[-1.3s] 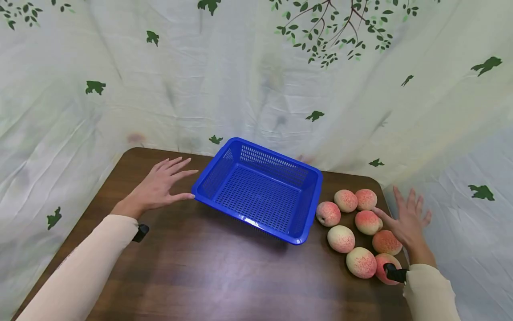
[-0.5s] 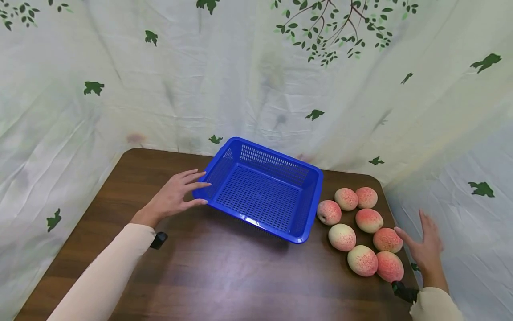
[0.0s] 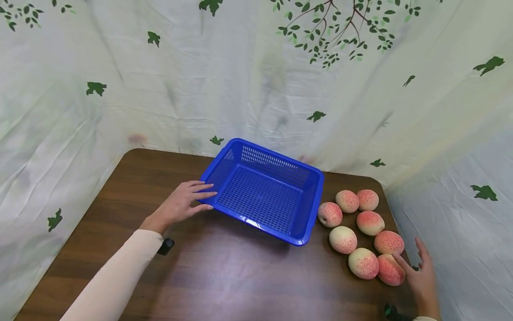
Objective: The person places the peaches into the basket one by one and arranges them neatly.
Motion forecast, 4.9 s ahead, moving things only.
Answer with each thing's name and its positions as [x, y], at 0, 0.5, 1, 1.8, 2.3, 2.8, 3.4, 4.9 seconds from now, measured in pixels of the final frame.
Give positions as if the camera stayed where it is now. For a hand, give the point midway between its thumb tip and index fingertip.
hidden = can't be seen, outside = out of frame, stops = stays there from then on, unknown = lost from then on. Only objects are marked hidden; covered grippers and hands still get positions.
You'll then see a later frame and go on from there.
pink peach: [390, 269] [390, 269] [391, 269] [391, 269] [397, 271] [401, 258] [377, 222] [297, 162]
right hand: [400, 244] [388, 254] [384, 260] [385, 264] [393, 264] [395, 252] [372, 217] [289, 160]

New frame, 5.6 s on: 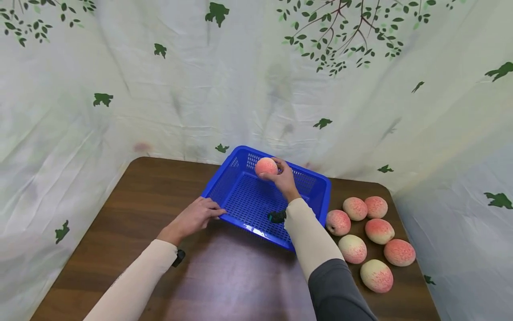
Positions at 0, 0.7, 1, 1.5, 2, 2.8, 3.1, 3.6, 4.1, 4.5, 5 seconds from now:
pink peach: [266, 169] [256, 177] [253, 176] [250, 175] stops
right hand: [258, 166] [249, 174] [247, 173] [245, 173] [243, 174] [249, 169] [258, 166] [286, 169] [328, 185] [358, 205] [383, 231]

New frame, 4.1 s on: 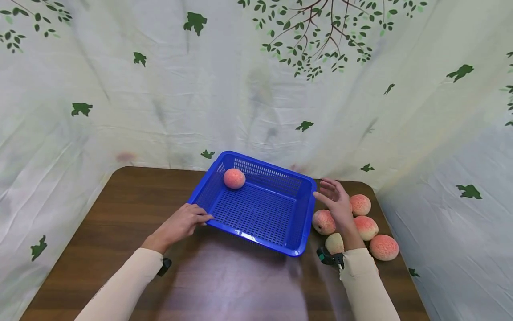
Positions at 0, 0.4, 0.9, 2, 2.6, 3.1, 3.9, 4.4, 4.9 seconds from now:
pale yellow peach with pink blush: [361, 271] [361, 271] [361, 271] [361, 271] [364, 270] [366, 268] [361, 243] [340, 221] [322, 206]
right hand: [311, 185] [341, 204] [365, 227] [359, 255] [354, 264] [358, 262] [354, 237] [334, 215] [315, 198]

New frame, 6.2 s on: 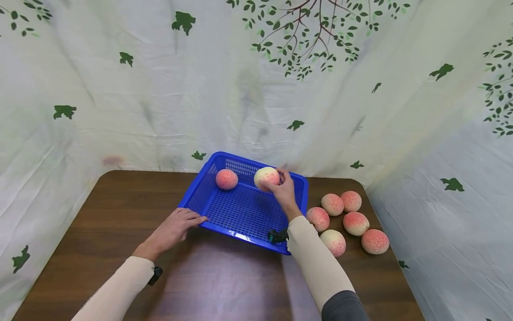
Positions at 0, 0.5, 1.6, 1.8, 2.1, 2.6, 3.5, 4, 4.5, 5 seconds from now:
pale yellow peach with pink blush: [267, 179] [257, 181] [247, 186] stops
right hand: [260, 176] [251, 177] [240, 184] [239, 182] [240, 182] [246, 187] [242, 185] [250, 183] [273, 187] [301, 197]

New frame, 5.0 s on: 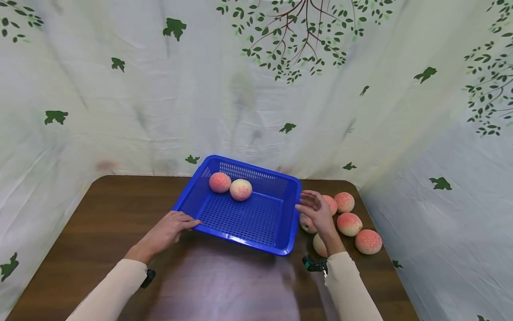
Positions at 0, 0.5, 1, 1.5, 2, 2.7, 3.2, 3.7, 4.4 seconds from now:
pale yellow peach with pink blush: [321, 244] [321, 244] [321, 244] [327, 243] [330, 242] [320, 217] [304, 199] [286, 183] [270, 182]
right hand: [293, 198] [316, 217] [318, 236] [317, 241] [323, 239] [316, 213] [299, 195] [281, 179] [263, 178]

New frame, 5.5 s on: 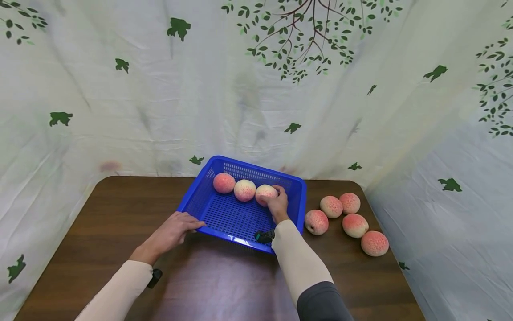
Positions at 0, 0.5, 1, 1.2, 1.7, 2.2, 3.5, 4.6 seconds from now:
right hand: [257, 191] [257, 192] [260, 184] [264, 175] [283, 173] [310, 191] [311, 217] [309, 217]

